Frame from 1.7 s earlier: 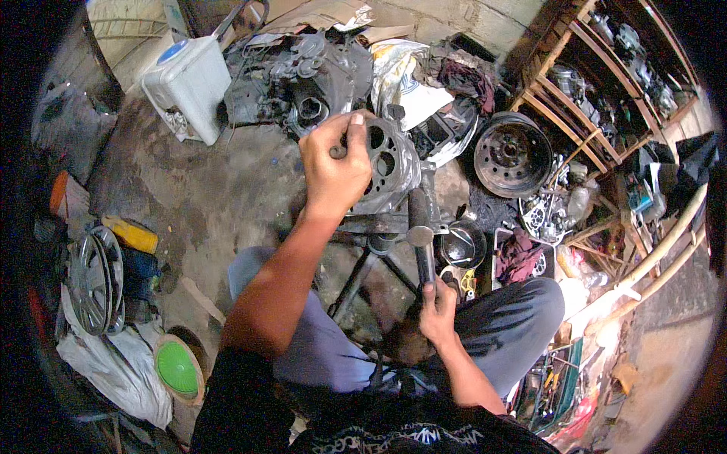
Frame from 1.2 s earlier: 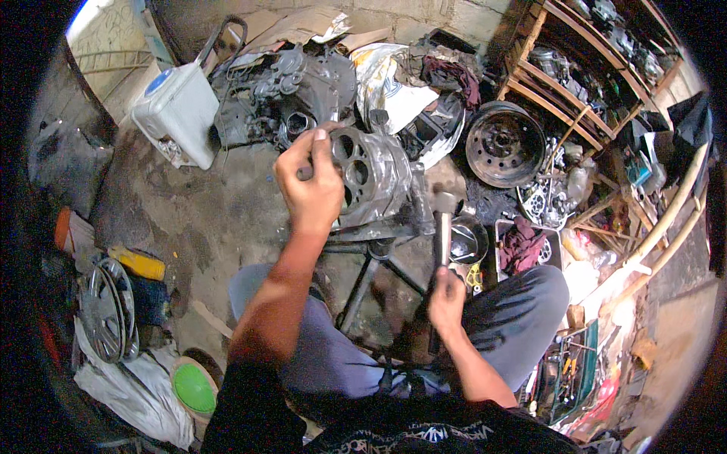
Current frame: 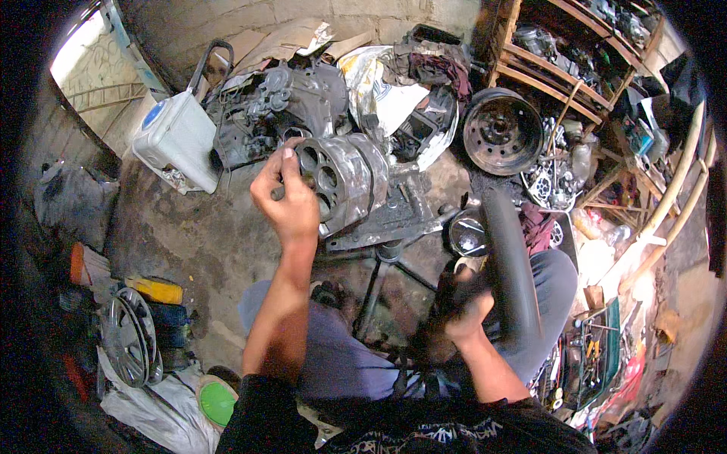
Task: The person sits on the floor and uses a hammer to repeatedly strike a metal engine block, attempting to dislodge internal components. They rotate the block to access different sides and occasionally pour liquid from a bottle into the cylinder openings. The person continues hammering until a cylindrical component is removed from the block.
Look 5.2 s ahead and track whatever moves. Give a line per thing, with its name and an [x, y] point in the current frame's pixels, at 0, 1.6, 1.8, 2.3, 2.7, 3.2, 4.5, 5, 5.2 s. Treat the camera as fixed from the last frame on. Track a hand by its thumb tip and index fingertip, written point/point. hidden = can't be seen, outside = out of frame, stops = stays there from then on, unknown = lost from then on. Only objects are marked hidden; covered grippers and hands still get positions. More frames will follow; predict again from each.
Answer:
metal cylinder block with shaft: [338, 182] [362, 190] [363, 195] [365, 194] [365, 196] [360, 195] [346, 191] [353, 201] [357, 210]
hammer with steel pipe handle: [486, 284] [435, 243] [450, 254] [461, 266] [456, 259] [488, 291] [475, 267] [491, 300] [453, 263]
left hand: [285, 152]/[296, 143] [316, 154]/[324, 146] [315, 158]/[322, 151] [315, 156]/[320, 150] [321, 161]/[326, 155] [318, 155]/[323, 147] [303, 156]/[305, 148] [318, 163]/[320, 156] [305, 167]/[306, 162]
right hand: [434, 285]/[441, 281] [431, 254]/[439, 225] [438, 255]/[446, 231] [438, 274]/[456, 244] [447, 271]/[459, 242] [449, 275]/[457, 248] [440, 268]/[453, 242] [454, 276]/[463, 251] [449, 255]/[459, 229]

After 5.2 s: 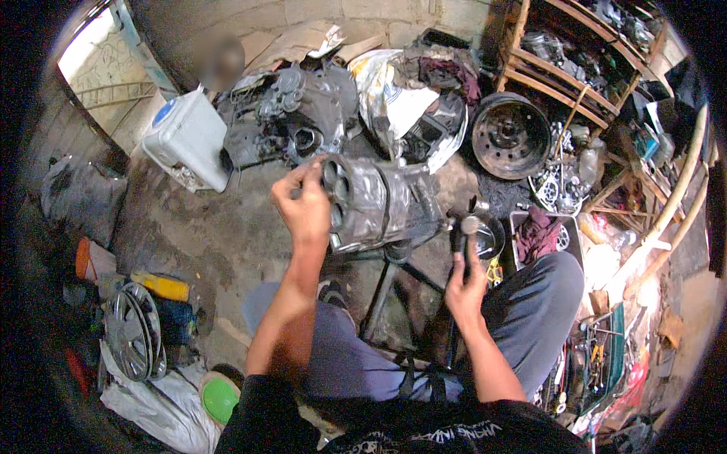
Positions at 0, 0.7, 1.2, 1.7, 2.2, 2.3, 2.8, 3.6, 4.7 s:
metal cylinder block with shaft: [368, 204] [370, 200] [402, 214] [400, 212] [408, 216] [408, 216] [407, 226] [428, 220] [437, 235]
hammer with steel pipe handle: [460, 259] [460, 256] [461, 259] [449, 264] [449, 266] [448, 267] [452, 265] [460, 266] [463, 273]
left hand: [317, 161]/[319, 156] [322, 160]/[342, 152] [361, 175]/[386, 174] [363, 170]/[381, 170] [378, 185]/[387, 178] [376, 183]/[387, 178] [367, 184]/[381, 191] [391, 182]/[399, 191] [428, 258]/[414, 176]
right hand: [456, 251]/[466, 226] [445, 254]/[464, 233] [437, 256]/[469, 221] [419, 262]/[451, 218] [443, 239]/[438, 244] [441, 238]/[436, 246] [443, 239]/[445, 236] [447, 239]/[450, 245] [464, 258]/[453, 242]

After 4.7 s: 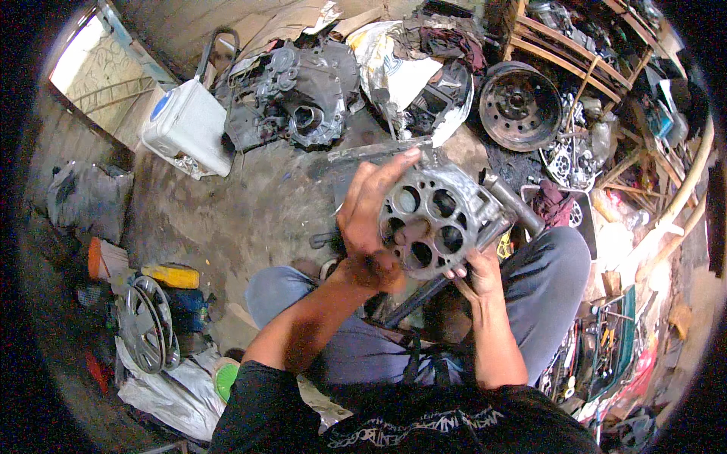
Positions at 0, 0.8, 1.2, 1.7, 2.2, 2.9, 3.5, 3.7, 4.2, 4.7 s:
metal cylinder block with shaft: [436, 219] [440, 239] [443, 247] [441, 251] [440, 253] [431, 203] [431, 207] [434, 207] [428, 216] [428, 218]
hammer with steel pipe handle: [468, 259] [504, 209] [508, 213] [512, 218] [513, 221] [469, 258] [474, 254] [477, 253] [468, 269] [467, 267]
left hand: [419, 253]/[405, 156] [414, 330]/[407, 181] [400, 339]/[394, 175] [425, 247]/[389, 167] [425, 248]/[391, 175] [360, 150]/[406, 156] [407, 191]/[421, 162] [414, 184]/[426, 160] [414, 166]/[424, 168] [407, 176]/[418, 168]
right hand: [469, 242]/[457, 224] [459, 247]/[448, 225] [453, 248]/[442, 232] [458, 245]/[445, 226] [459, 242]/[448, 226] [474, 227]/[467, 222] [460, 235]/[459, 221] [466, 232]/[466, 221] [480, 226]/[472, 226] [477, 225]/[473, 228]

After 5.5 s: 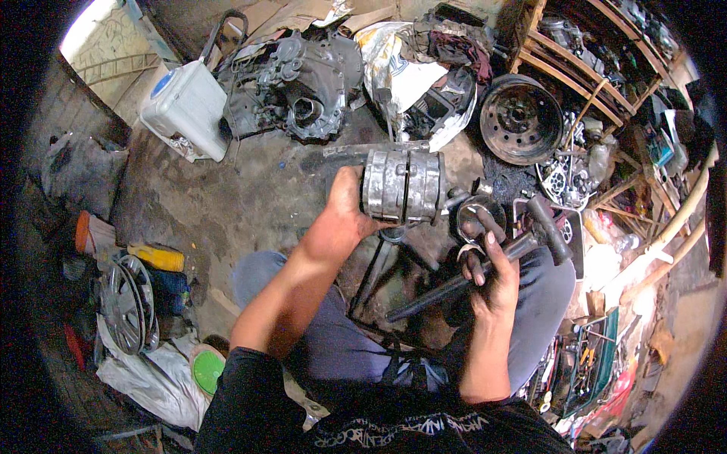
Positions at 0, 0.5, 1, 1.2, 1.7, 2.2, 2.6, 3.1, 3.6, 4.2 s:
metal cylinder block with shaft: [403, 186] [399, 183] [418, 217] [421, 220] [435, 219] [442, 217] [445, 212] [433, 212] [453, 200] [437, 209]
hammer with steel pipe handle: [486, 268] [475, 262] [460, 261] [448, 273] [428, 281] [431, 282] [439, 280] [456, 266] [511, 252] [519, 165]
left hand: [390, 161]/[404, 156] [382, 177]/[407, 154] [386, 173]/[411, 169] [386, 164]/[409, 162] [399, 168]/[423, 161] [423, 185]/[429, 165] [447, 238]/[437, 163] [425, 186]/[421, 170] [437, 161]/[443, 152] [436, 193]/[422, 116]
right hand: [489, 233]/[479, 214] [475, 235]/[462, 219] [455, 239]/[455, 222] [465, 236]/[445, 227] [488, 230]/[449, 217] [494, 229]/[455, 216] [494, 226]/[460, 217] [478, 234]/[449, 227] [501, 227]/[515, 205] [476, 197]/[482, 152]

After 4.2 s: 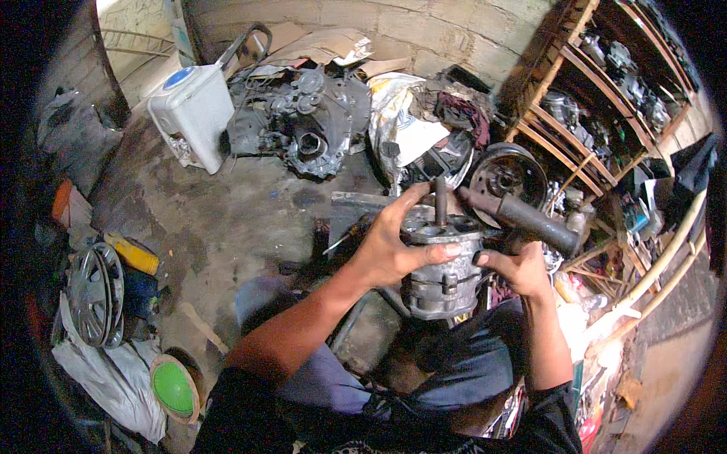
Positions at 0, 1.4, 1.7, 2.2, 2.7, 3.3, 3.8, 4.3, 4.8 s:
metal cylinder block with shaft: [442, 268] [428, 220] [419, 210] [392, 186] [373, 184] [371, 174] [378, 176] [384, 193] [357, 177]
hammer with steel pipe handle: [513, 236] [472, 252] [481, 263] [538, 242] [524, 261] [512, 270] [508, 266] [520, 212] [472, 236]
left hand: [450, 256]/[444, 187] [424, 189]/[406, 175] [405, 170]/[389, 164] [364, 148]/[378, 152] [343, 160]/[376, 157] [333, 162]/[378, 159] [319, 147]/[361, 134] [325, 152]/[370, 129] [293, 152]/[338, 134]
right hand: [474, 260]/[483, 222] [469, 208]/[461, 216] [499, 204]/[486, 211] [520, 229]/[511, 227] [511, 234]/[505, 236] [500, 232]/[496, 237] [499, 233]/[501, 243] [517, 227]/[511, 209] [465, 263]/[469, 249]

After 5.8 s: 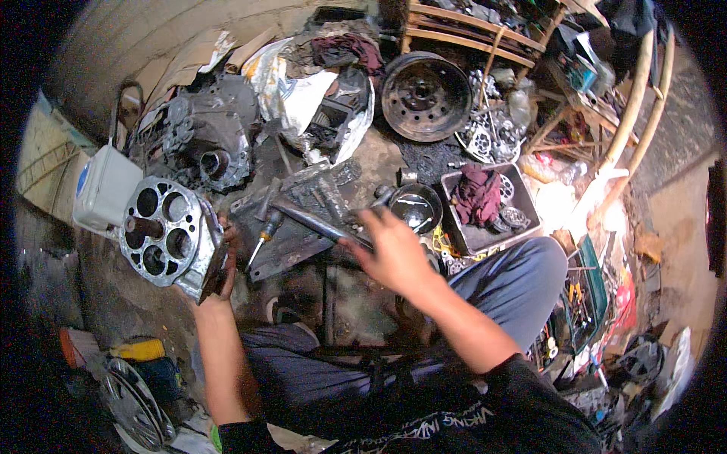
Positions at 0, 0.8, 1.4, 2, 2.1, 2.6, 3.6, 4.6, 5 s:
metal cylinder block with shaft: [173, 236] [265, 219] [317, 203] [381, 147] [381, 154] [356, 123] [324, 226] stops
hammer with steel pipe handle: [316, 224] [375, 270] stops
small clear plastic bottle: hidden [538, 277] [538, 277] [529, 281] [525, 279] [576, 229] [381, 163] [370, 176] [372, 175]
left hand: [168, 235]/[195, 204] [265, 207]/[299, 181] [325, 200]/[355, 184] [377, 174]/[404, 163] [378, 169]/[406, 158] [282, 78]/[350, 68] [273, 217]/[331, 214] stops
right hand: [354, 241]/[368, 210] [588, 285]/[588, 275] [519, 312]/[526, 304] [516, 282]/[540, 279] [515, 282]/[534, 278] [587, 231]/[598, 229] [407, 188]/[368, 128] [400, 184]/[348, 141] [402, 186]/[351, 140]

